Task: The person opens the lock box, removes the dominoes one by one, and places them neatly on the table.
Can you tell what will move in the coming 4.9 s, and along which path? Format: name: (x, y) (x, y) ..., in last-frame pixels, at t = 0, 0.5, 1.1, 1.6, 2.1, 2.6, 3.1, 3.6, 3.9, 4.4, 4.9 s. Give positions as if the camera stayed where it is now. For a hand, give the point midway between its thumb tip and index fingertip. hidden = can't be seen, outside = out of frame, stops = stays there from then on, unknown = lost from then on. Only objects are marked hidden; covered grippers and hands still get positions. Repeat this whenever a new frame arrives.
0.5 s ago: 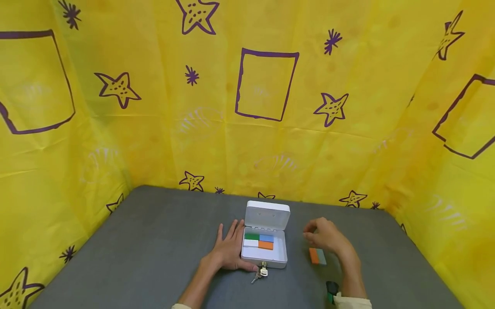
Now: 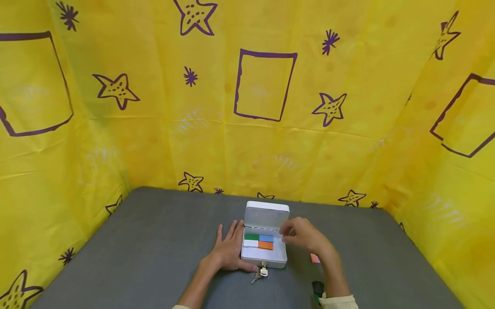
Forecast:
orange domino: (265, 245) (265, 245) (264, 249) (264, 248) (265, 250) (264, 249) (264, 244) (266, 238) (269, 236) (278, 237) (298, 235)
right hand: (279, 242) (263, 249) (262, 251) (261, 251) (262, 253) (262, 253) (259, 247) (261, 240) (263, 241) (274, 236) (295, 234)

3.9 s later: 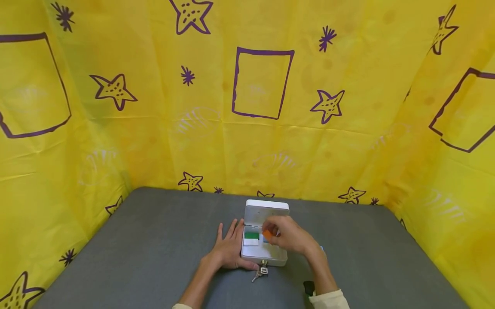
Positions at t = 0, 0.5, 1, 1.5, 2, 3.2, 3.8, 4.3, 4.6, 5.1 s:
orange domino: (268, 234) (277, 235) (297, 233) (323, 241) (331, 252) stops
right hand: (263, 239) (274, 235) (294, 232) (321, 239) (330, 250) (326, 251) (312, 237) (283, 237) (274, 240) (265, 244)

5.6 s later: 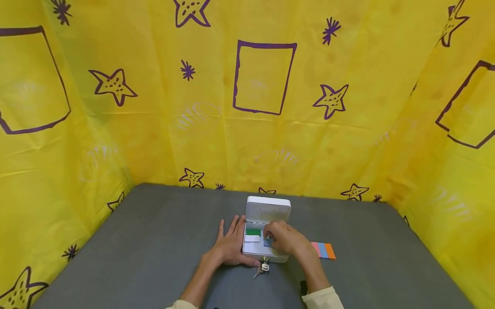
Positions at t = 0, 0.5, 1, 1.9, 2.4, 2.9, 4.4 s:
light blue domino: (268, 242) (268, 243) (268, 242) (268, 234) (275, 231) (289, 232) (332, 239)
right hand: (268, 244) (266, 246) (266, 246) (266, 237) (273, 232) (284, 232) (331, 236)

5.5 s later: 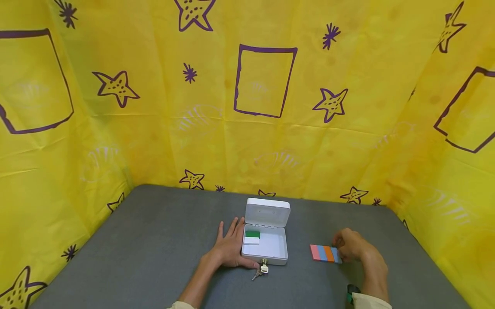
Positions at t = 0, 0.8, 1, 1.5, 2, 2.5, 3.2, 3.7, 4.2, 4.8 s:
white domino: (252, 240) (252, 240) (252, 240) (252, 240) (252, 240) (253, 242) (259, 242) (261, 243) (264, 242) (265, 240)

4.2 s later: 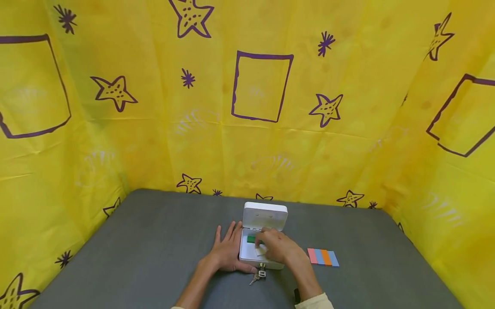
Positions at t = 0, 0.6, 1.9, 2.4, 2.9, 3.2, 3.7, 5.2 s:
white domino: (262, 246) (262, 244) (326, 238) (340, 245) (342, 257) stops
right hand: (259, 254) (260, 252) (320, 236) (338, 243) (342, 255) (341, 257) (339, 257) (327, 238)

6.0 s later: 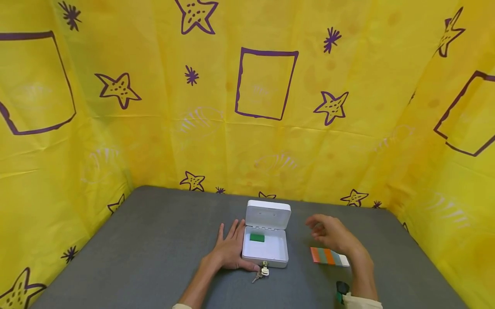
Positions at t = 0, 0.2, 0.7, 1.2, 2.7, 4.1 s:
right hand: (308, 235) (303, 235) (297, 226) (292, 232) (277, 232) (258, 246)

